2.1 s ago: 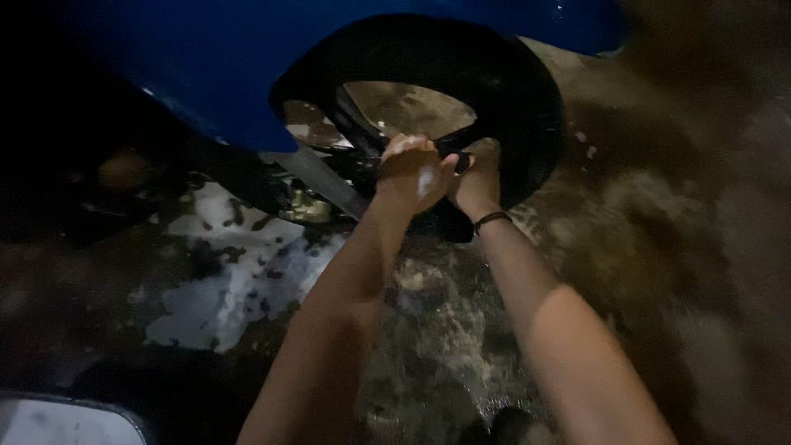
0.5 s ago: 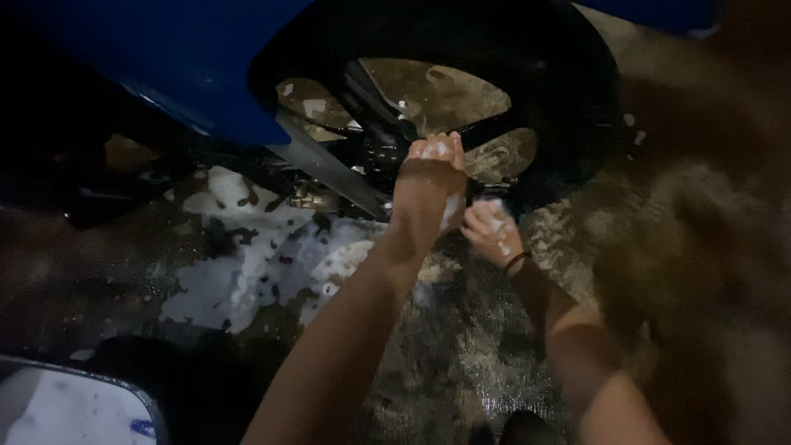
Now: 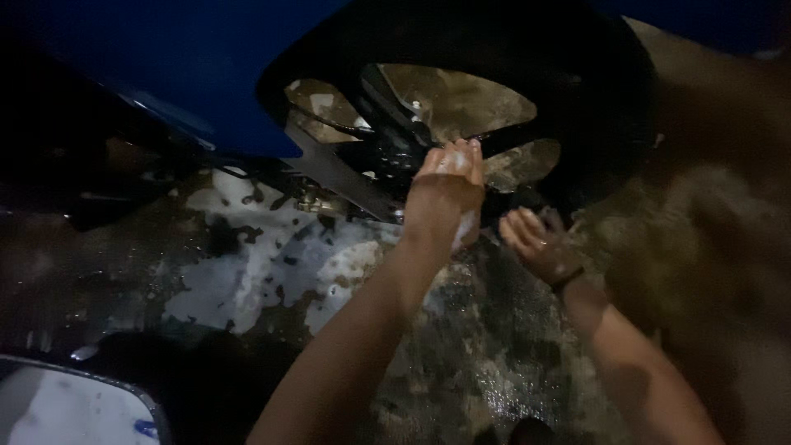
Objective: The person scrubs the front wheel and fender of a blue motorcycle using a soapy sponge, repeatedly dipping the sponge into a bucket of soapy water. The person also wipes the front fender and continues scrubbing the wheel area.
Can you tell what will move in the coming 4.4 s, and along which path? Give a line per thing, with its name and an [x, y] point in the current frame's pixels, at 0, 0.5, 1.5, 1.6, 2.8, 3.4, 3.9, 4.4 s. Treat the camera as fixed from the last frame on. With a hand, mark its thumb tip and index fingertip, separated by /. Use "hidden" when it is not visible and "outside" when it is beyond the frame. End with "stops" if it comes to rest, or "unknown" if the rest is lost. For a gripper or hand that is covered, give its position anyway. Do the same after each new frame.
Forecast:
black sponge: [524, 204] hidden hidden hidden hidden hidden [402, 235] [335, 223]
left hand: [453, 196]/[470, 139] [468, 190]/[482, 135] [326, 223]/[296, 204] [328, 213]/[288, 199] [364, 211]/[307, 199] [356, 212]/[305, 197] [330, 227]/[327, 215] [351, 218]/[326, 223]
right hand: [507, 245]/[492, 220] [456, 240]/[450, 225] [456, 244]/[430, 223] [441, 246]/[420, 225] [363, 241]/[359, 211] [410, 217]/[429, 198] [406, 217]/[429, 217] [384, 236]/[396, 211]

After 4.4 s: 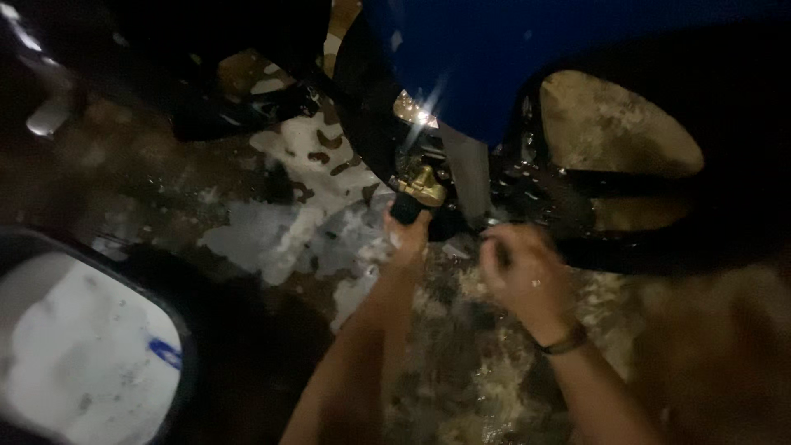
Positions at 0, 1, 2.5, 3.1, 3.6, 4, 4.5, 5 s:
black sponge: [405, 208] hidden hidden [412, 268] [412, 243] [394, 245] [392, 276] [275, 288]
left hand: [426, 210]/[394, 203] [407, 189]/[402, 184] [412, 185]/[386, 174] [417, 261]/[421, 238] [396, 207]/[416, 202] [384, 223]/[399, 210] [368, 246]/[381, 238] [231, 285]/[254, 257]
right hand: [484, 252]/[500, 231] [443, 212]/[486, 153] [440, 203]/[485, 148] [424, 254]/[430, 231] [440, 214]/[448, 211] [424, 219]/[434, 216] [421, 236]/[427, 236] [290, 273]/[304, 247]

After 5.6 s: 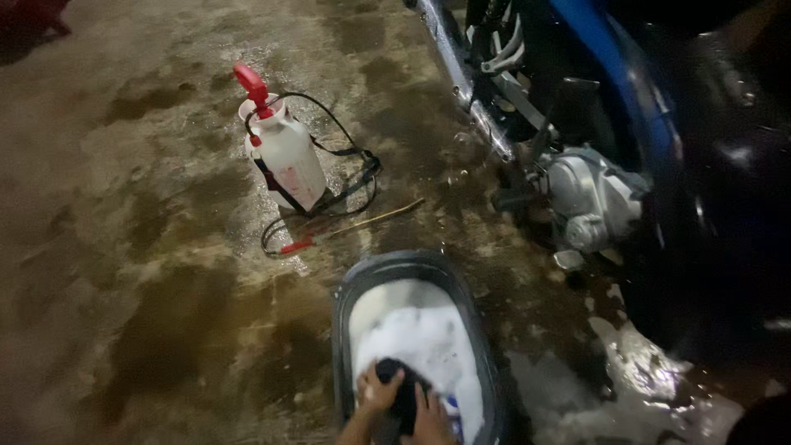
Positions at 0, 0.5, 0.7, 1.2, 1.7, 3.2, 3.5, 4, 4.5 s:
black sponge: [400, 389] [391, 388] [394, 375] [409, 327] [403, 322] [743, 438] outside outside outside
left hand: [401, 366]/[374, 355] [386, 376]/[374, 369] [372, 352]/[375, 360] [394, 312]/[409, 314] [390, 319]/[397, 323] outside/[724, 429] outside outside outside/[766, 425]
right hand: [409, 402]/[414, 375] [396, 398]/[406, 375] [401, 374]/[414, 349] [402, 321]/[417, 312] [405, 320]/[420, 311] outside outside outside outside

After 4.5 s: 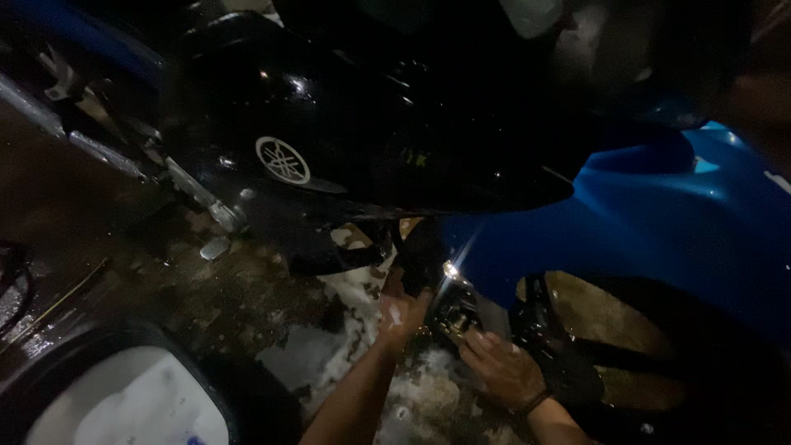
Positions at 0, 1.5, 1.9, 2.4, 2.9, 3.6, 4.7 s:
black sponge: [417, 268] [399, 337] [439, 385] outside [578, 347] [535, 331] [606, 393]
left hand: [424, 286]/[403, 272] [414, 332]/[404, 325] [453, 379]/[461, 349] [589, 436]/[584, 396] outside/[549, 404] [513, 439]/[532, 394] outside/[589, 416]
right hand: [477, 357]/[465, 347] [463, 356]/[458, 347] [465, 408]/[485, 361] outside [619, 373]/[616, 378] [597, 343]/[590, 339] [603, 395]/[605, 364]

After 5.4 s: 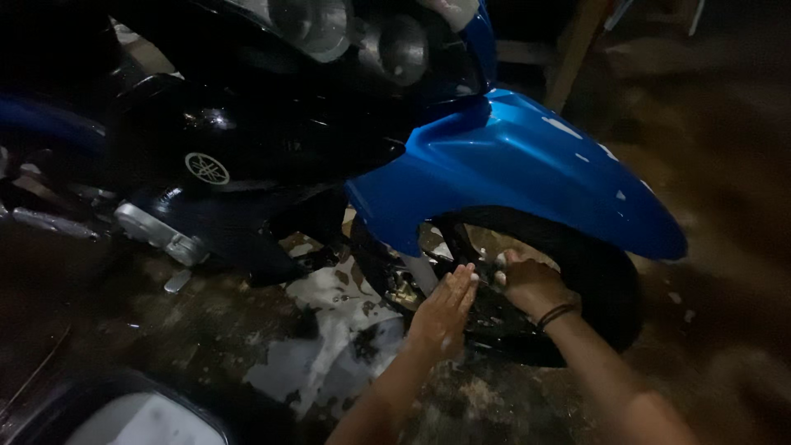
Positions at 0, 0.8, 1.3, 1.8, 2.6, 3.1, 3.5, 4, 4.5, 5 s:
black sponge: [504, 272] [454, 232] [456, 230] [478, 231] [463, 234] [533, 259] [513, 246] [559, 311] [536, 339] [518, 356]
left hand: [455, 317]/[472, 276] [455, 336]/[462, 304] [455, 324]/[465, 293] [468, 310]/[470, 277] [488, 323]/[477, 282] [479, 321]/[477, 275] [475, 317]/[471, 271] [514, 339]/[531, 311] [517, 380]/[513, 329] [492, 397]/[481, 366]
right hand: [496, 269]/[504, 257] [434, 229]/[460, 220] [458, 251]/[446, 235] [488, 248]/[471, 225] [457, 247]/[451, 227] [529, 274]/[533, 247] [515, 259]/[507, 238] [557, 329]/[563, 302] [541, 354]/[540, 326] [522, 367]/[509, 352]

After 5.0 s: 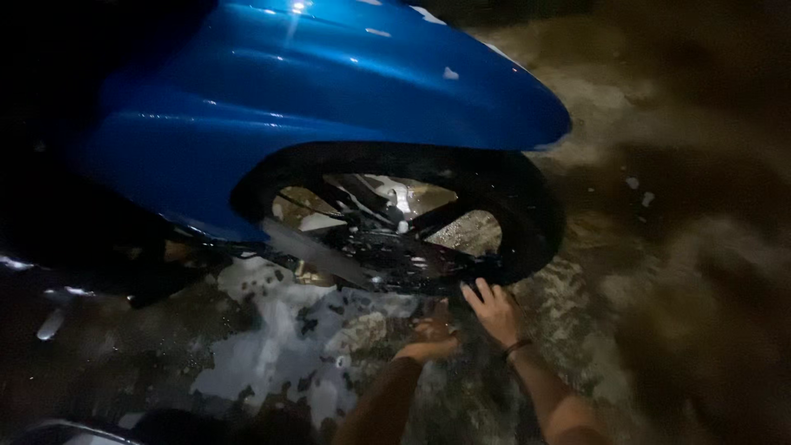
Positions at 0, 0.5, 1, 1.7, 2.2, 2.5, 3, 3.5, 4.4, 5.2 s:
black sponge: [478, 283] [429, 283] [426, 284] [321, 270] [282, 248] [271, 230] [277, 236] [225, 265] [346, 236] [361, 185]
left hand: [460, 330]/[445, 300] [423, 323]/[408, 305] [417, 298]/[423, 305] [312, 272]/[328, 273] [278, 248]/[288, 242] [268, 247]/[275, 231] [269, 260]/[276, 250] [227, 273]/[208, 265] [289, 258]/[288, 246] [321, 245]/[286, 228]
right hand: [485, 293]/[467, 282] [431, 288]/[418, 274] [427, 287]/[442, 265] [388, 320]/[376, 282] [353, 315]/[363, 308] [352, 314]/[356, 305] [350, 312]/[341, 294] [231, 304]/[236, 242] [359, 228]/[353, 195] [389, 184]/[371, 157]

